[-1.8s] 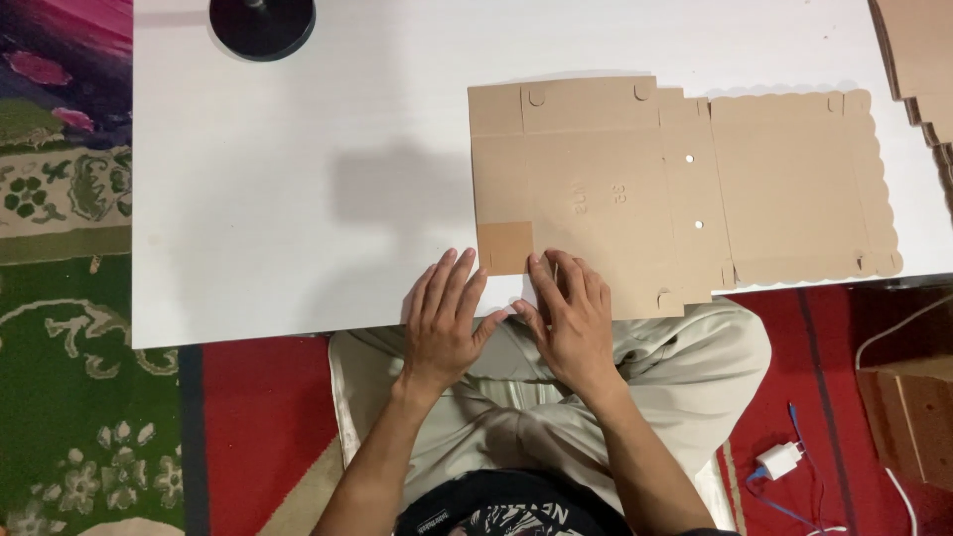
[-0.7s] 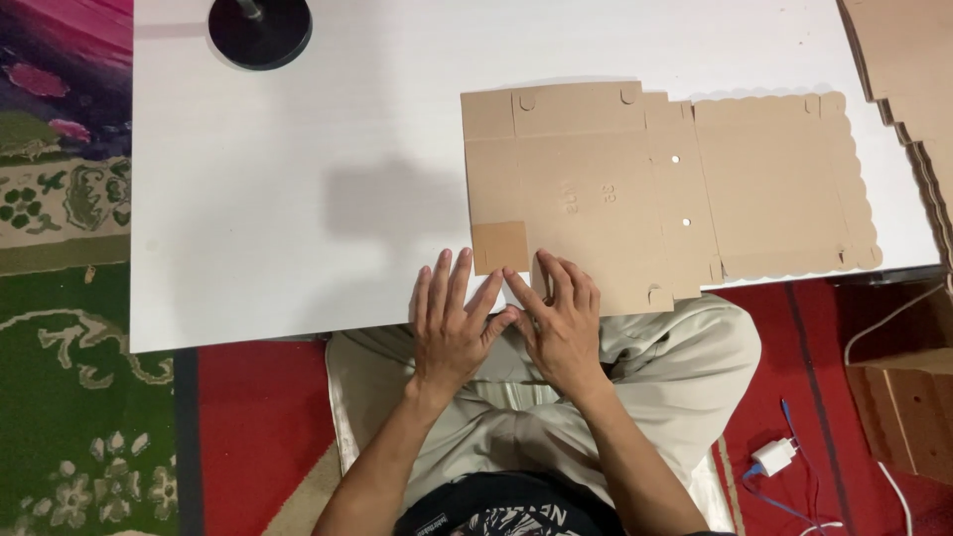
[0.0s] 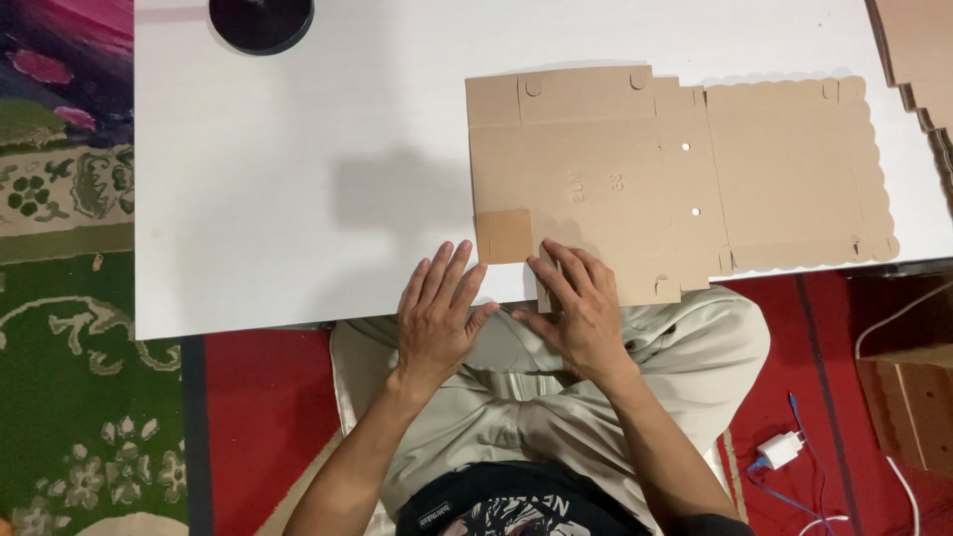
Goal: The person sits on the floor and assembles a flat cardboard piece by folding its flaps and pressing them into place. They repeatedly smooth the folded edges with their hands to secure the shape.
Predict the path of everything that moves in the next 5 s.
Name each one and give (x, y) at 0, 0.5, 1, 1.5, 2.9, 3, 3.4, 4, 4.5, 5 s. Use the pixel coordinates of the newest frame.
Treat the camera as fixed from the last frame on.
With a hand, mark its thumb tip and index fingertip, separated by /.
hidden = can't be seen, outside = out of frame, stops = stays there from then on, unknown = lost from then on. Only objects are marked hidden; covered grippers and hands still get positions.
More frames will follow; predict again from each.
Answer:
left hand: (502, 309)/(487, 267) (519, 310)/(504, 264) (489, 303)/(483, 268) (489, 303)/(484, 267) (490, 306)/(482, 267) (491, 307)/(483, 267) (492, 308)/(483, 268) (522, 317)/(508, 263) (503, 312)/(491, 257) (494, 311)/(491, 256)
right hand: (512, 314)/(527, 260) (502, 308)/(511, 263) (517, 312)/(528, 261) (506, 320)/(495, 266) (534, 306)/(525, 263) (519, 312)/(508, 265) (512, 315)/(500, 265) (521, 318)/(508, 262) (501, 317)/(492, 258) (510, 330)/(517, 238)

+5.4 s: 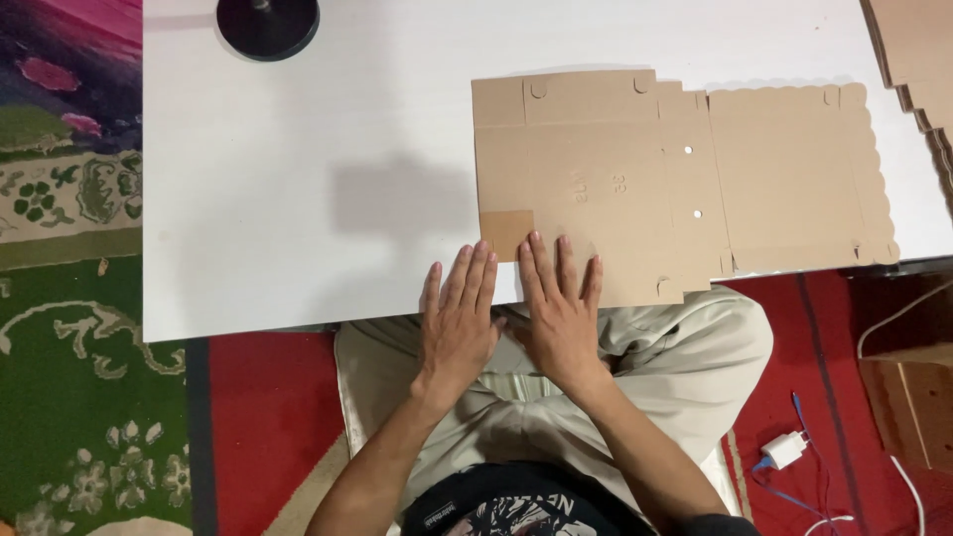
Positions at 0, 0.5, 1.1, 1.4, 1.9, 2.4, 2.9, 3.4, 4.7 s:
left hand: (498, 320)/(494, 256) (505, 337)/(497, 228) (499, 347)/(501, 261) (490, 324)/(492, 259) (496, 324)/(505, 255) (491, 324)/(501, 258) (493, 317)/(504, 257) stops
right hand: (514, 334)/(522, 245) (518, 331)/(524, 255) (507, 323)/(505, 254) (520, 319)/(525, 250) (506, 316)/(510, 250) stops

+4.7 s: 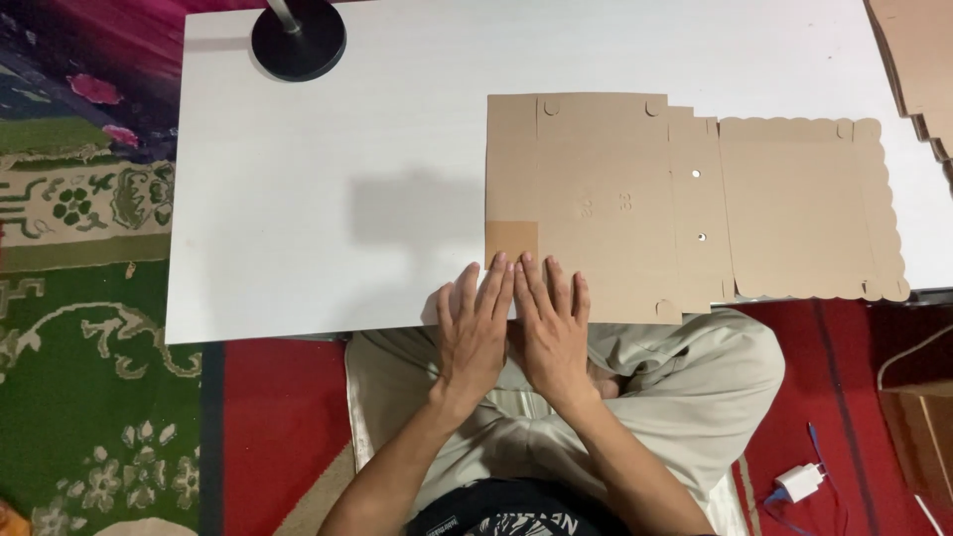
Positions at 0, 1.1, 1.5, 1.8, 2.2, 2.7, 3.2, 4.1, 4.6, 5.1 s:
left hand: (498, 326)/(511, 269) (509, 330)/(514, 274) (516, 333)/(512, 278) (503, 332)/(502, 270) (500, 336)/(502, 273) (504, 331)/(511, 273) (500, 334)/(505, 274) (500, 326)/(508, 272) stops

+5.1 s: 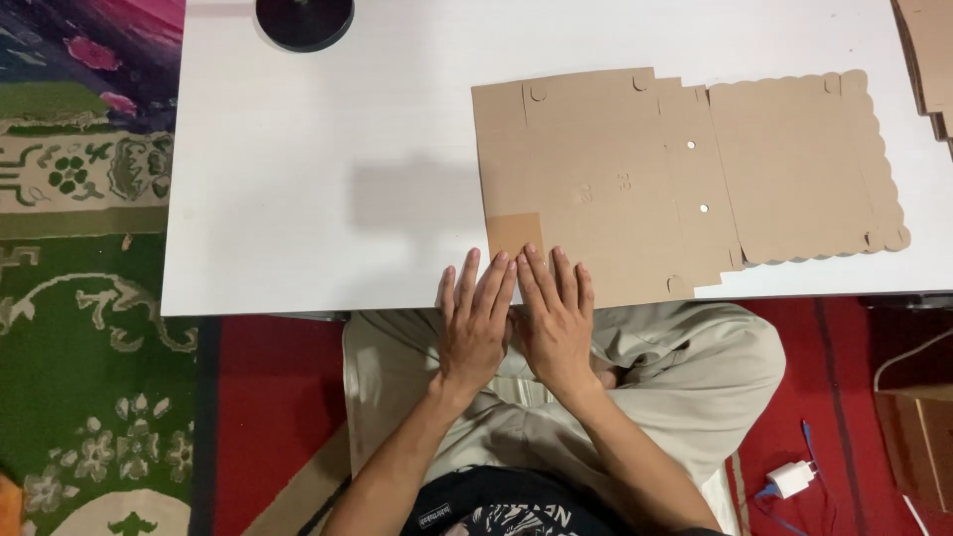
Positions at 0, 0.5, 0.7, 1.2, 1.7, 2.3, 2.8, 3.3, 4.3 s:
left hand: (501, 309)/(515, 266) (493, 316)/(513, 259) (497, 318)/(512, 267) (502, 321)/(513, 267) (490, 300)/(511, 246) (492, 314)/(513, 264) (496, 326)/(512, 260) (497, 329)/(517, 257) (495, 296)/(516, 262)
right hand: (513, 314)/(518, 258) (521, 309)/(518, 255) (522, 309)/(518, 256) (523, 300)/(525, 232) (520, 319)/(526, 259) (521, 320)/(519, 259) (529, 317)/(523, 256) (533, 303)/(523, 254) (536, 296)/(519, 255)

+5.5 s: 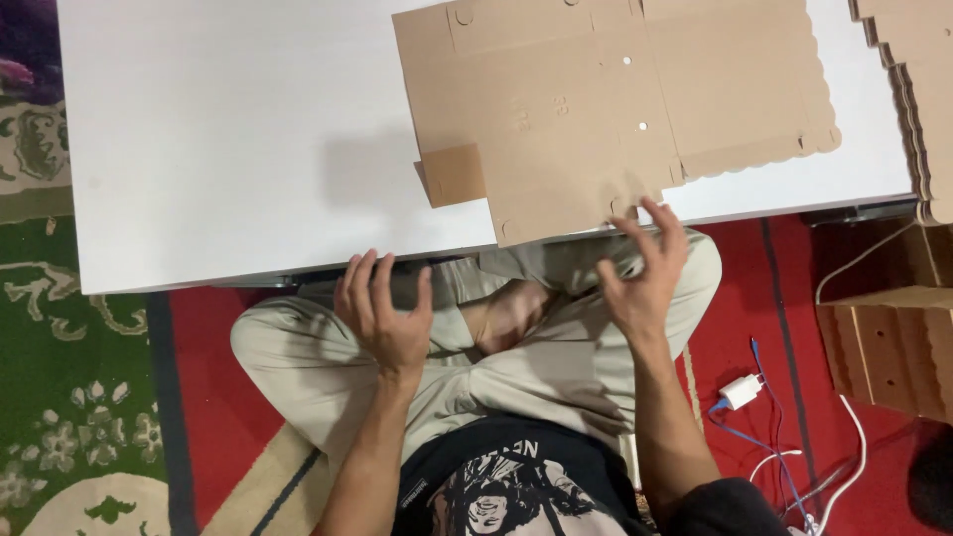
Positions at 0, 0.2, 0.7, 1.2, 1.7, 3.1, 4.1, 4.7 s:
low white table: (479, 57) (479, 57) (478, 52) (479, 47) (483, 54) (492, 94) (492, 112) (487, 115)
left hand: (429, 270)/(392, 257) (387, 269)/(361, 282) (361, 242)/(366, 244) (360, 243)/(364, 244) (361, 246)/(366, 248) (365, 290)/(374, 276) (365, 303)/(378, 302) (356, 298)/(368, 294)
right hand: (602, 259)/(612, 221) (703, 230)/(742, 237) (755, 175)/(748, 196) (752, 179)/(761, 214) (752, 189)/(760, 225) (754, 238)/(737, 240) (762, 251)/(738, 264) (762, 250)/(737, 266)

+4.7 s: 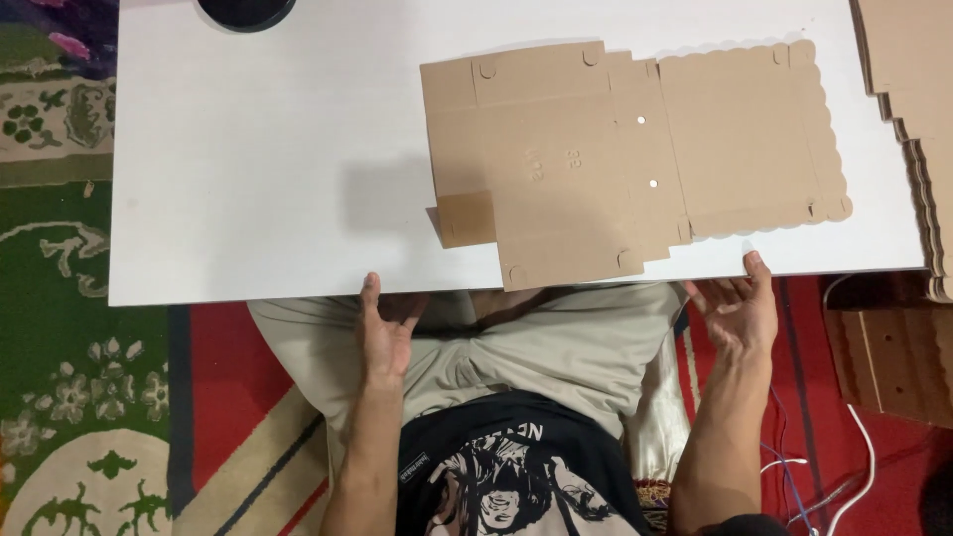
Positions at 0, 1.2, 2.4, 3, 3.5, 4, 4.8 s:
left hand: (368, 268)/(379, 269) (375, 276)/(377, 267) (474, 236)/(465, 216) (475, 225)/(468, 217) (483, 239)/(468, 216) (482, 237)/(467, 217) (475, 236)/(462, 219)
right hand: (760, 248)/(738, 269) (751, 254)/(742, 259) (479, 242)/(479, 209) stops

